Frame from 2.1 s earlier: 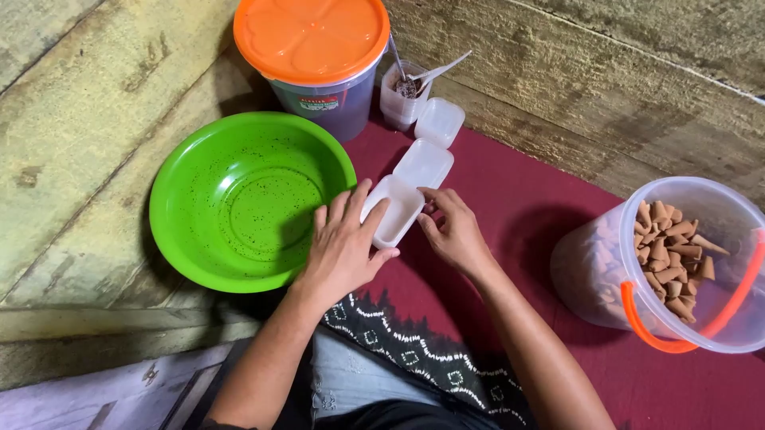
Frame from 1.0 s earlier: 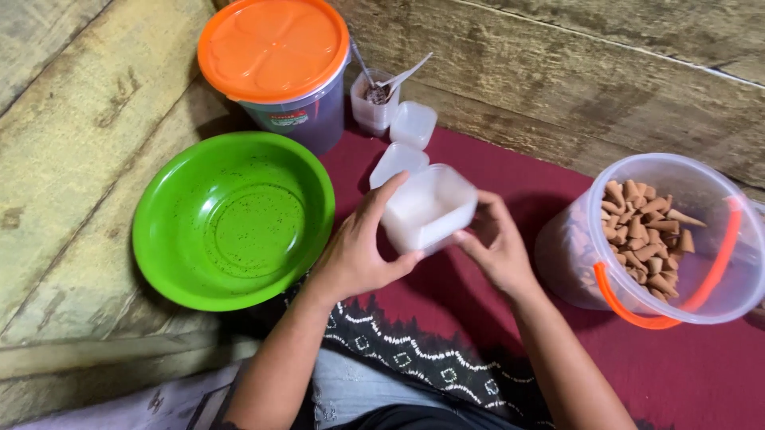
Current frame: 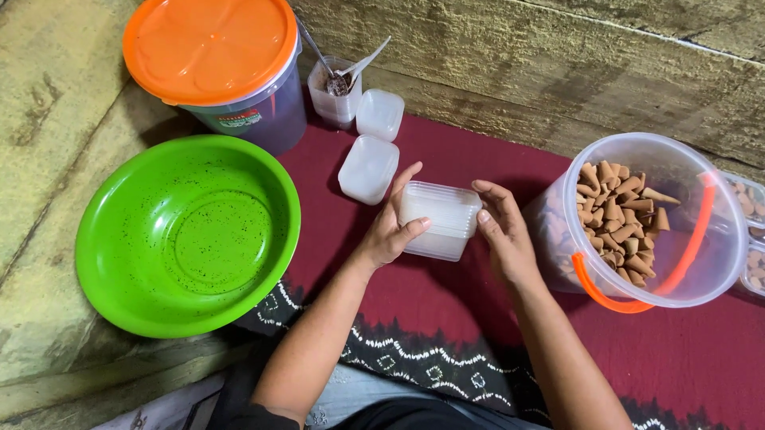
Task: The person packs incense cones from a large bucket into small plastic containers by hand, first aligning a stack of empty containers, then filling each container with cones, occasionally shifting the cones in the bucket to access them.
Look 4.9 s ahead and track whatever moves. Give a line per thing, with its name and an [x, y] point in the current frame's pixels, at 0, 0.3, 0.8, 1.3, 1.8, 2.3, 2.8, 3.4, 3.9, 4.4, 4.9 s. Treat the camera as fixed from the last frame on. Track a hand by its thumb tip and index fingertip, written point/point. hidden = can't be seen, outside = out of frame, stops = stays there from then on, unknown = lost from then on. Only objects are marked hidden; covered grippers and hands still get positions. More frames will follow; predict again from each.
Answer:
left hand: [430, 222]/[419, 162] [427, 216]/[420, 171] [427, 216]/[411, 162] [422, 212]/[413, 170] [424, 214]/[411, 163] [424, 213]/[409, 161] [431, 219]/[409, 160] [433, 221]/[411, 160] [434, 225]/[410, 160] [439, 238]/[401, 154] [440, 248]/[420, 187]
right hand: [479, 213]/[478, 185] [471, 215]/[464, 215] [476, 202]/[468, 203] [462, 215]/[456, 202] [463, 217]/[461, 210] [464, 215]/[461, 207] [455, 224]/[459, 211] [458, 223]/[460, 208] [452, 235]/[458, 211] [462, 229]/[471, 207] [456, 245]/[458, 216]

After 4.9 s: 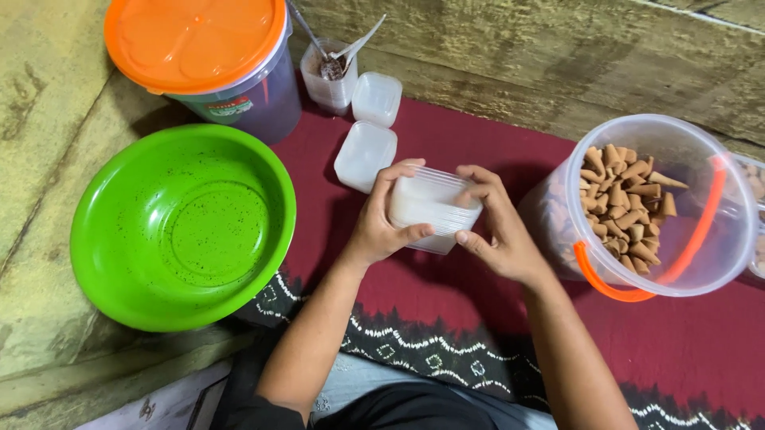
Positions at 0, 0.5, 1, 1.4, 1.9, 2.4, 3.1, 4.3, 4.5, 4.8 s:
stack of translucent plastic containers: [433, 208] [395, 234] [327, 205] [336, 202] stops
single clear plastic container: hidden hidden hidden hidden hidden hidden [332, 192] [334, 196] [350, 201] [428, 212]
left hand: [439, 237]/[417, 173] [388, 280]/[380, 224] [343, 252]/[308, 190] [350, 249]/[317, 189] [352, 239]/[319, 182] [353, 241]/[318, 183] [343, 232]/[305, 168] [341, 234]/[310, 171] [354, 245]/[330, 177] [407, 248]/[427, 214]
right hand: [455, 234]/[458, 203] [426, 263]/[429, 191] [367, 218]/[346, 166] [372, 208]/[347, 163] [368, 206]/[347, 182] [365, 195]/[361, 198] [369, 182]/[352, 170] [368, 192]/[351, 163] [392, 203]/[385, 144] [460, 221]/[462, 193]

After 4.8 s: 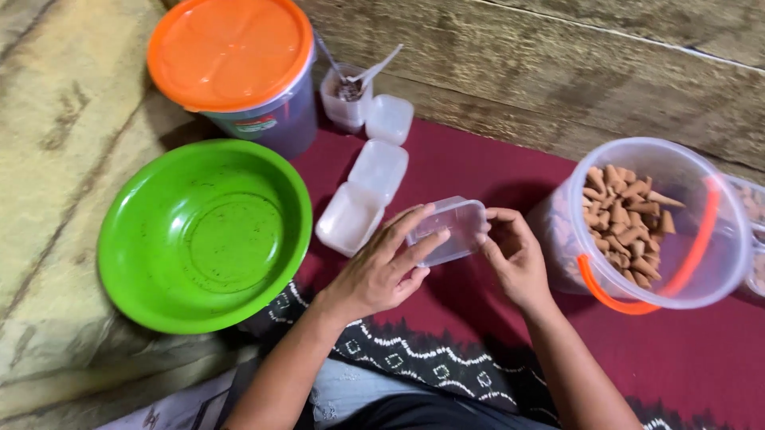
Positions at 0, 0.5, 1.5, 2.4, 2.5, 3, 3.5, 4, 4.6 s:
single clear plastic container: [447, 231] [480, 201] [481, 209] [479, 204] [481, 203] [485, 204] [494, 199] [489, 188] [482, 216]
left hand: [426, 264]/[448, 231] [449, 188]/[465, 175] [442, 196]/[470, 180] [443, 201]/[464, 177] [445, 199]/[466, 174] [453, 197]/[474, 169] [470, 208]/[473, 177] [471, 226]/[496, 197] [441, 185]/[455, 162]
right hand: [477, 241]/[479, 215] [487, 242]/[489, 211] [474, 244]/[466, 215] [468, 254]/[477, 206] [452, 259]/[457, 211] [500, 237]/[523, 213] [510, 221]/[531, 179] [498, 222]/[533, 177] [518, 207]/[513, 174]

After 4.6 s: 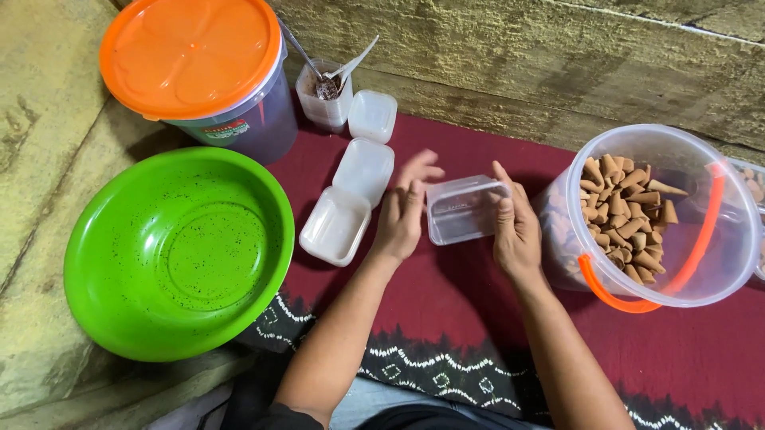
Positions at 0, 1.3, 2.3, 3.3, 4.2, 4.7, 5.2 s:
single clear plastic container: [464, 209] [461, 200] [475, 274] [469, 293] [470, 244] [477, 241] [477, 241]
left hand: [417, 182]/[430, 154] [420, 188]/[444, 164] [444, 290]/[467, 242] [441, 316]/[453, 241] [448, 269]/[445, 210] [441, 269]/[448, 205] [475, 238]/[496, 211]
right hand: [500, 197]/[492, 162] [447, 251]/[453, 248] [476, 289]/[514, 240] [479, 252]/[460, 263] [479, 269]/[500, 225] [494, 286]/[509, 238] [699, 244]/[694, 216]

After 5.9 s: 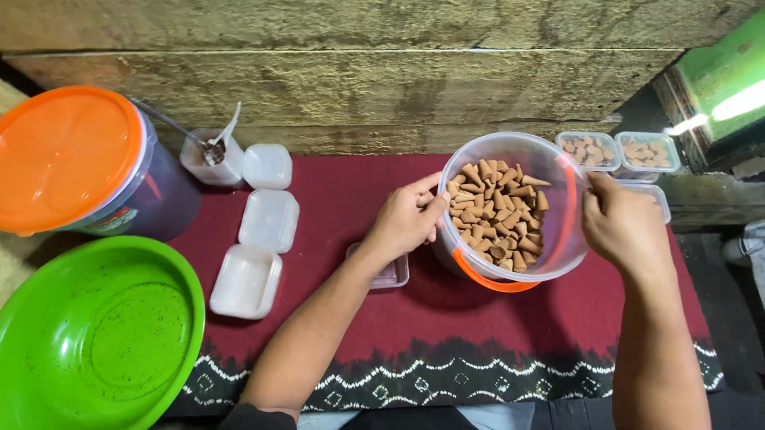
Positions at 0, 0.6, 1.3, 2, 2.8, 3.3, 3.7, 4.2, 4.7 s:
left hand: [443, 200]/[446, 174] [439, 208]/[439, 167] [441, 207]/[445, 166] [437, 205]/[438, 162] [439, 203]/[440, 168] [439, 205]/[442, 170] [438, 203]/[440, 169] [439, 203]/[442, 169] [507, 245]/[525, 223]
right hand: [592, 197]/[591, 181] [477, 246]/[462, 211] [479, 241]/[485, 204] [493, 229]/[507, 211] [508, 238]/[501, 208] [477, 221]/[473, 177] [482, 257]/[472, 241] [484, 244]/[469, 193] [543, 149]/[543, 164]

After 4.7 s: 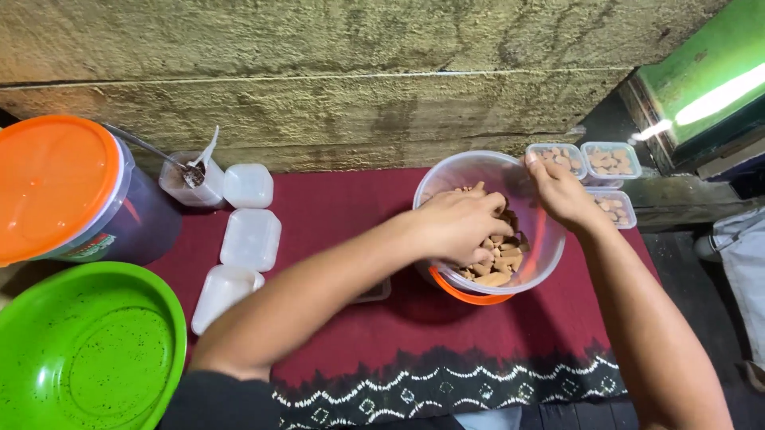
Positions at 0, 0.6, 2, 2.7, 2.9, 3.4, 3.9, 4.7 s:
left hand: [488, 254]/[504, 232] [463, 259]/[480, 238] [527, 266]/[498, 236] [467, 258]/[472, 246] [464, 204]/[463, 200] [460, 152]/[458, 165] stops
right hand: [519, 158]/[521, 172] [523, 158]/[521, 176] [527, 160]/[519, 173] [529, 160]/[522, 172] [526, 160]/[521, 171] [466, 215]/[470, 187] [465, 265]/[454, 251] [460, 218]/[472, 185]

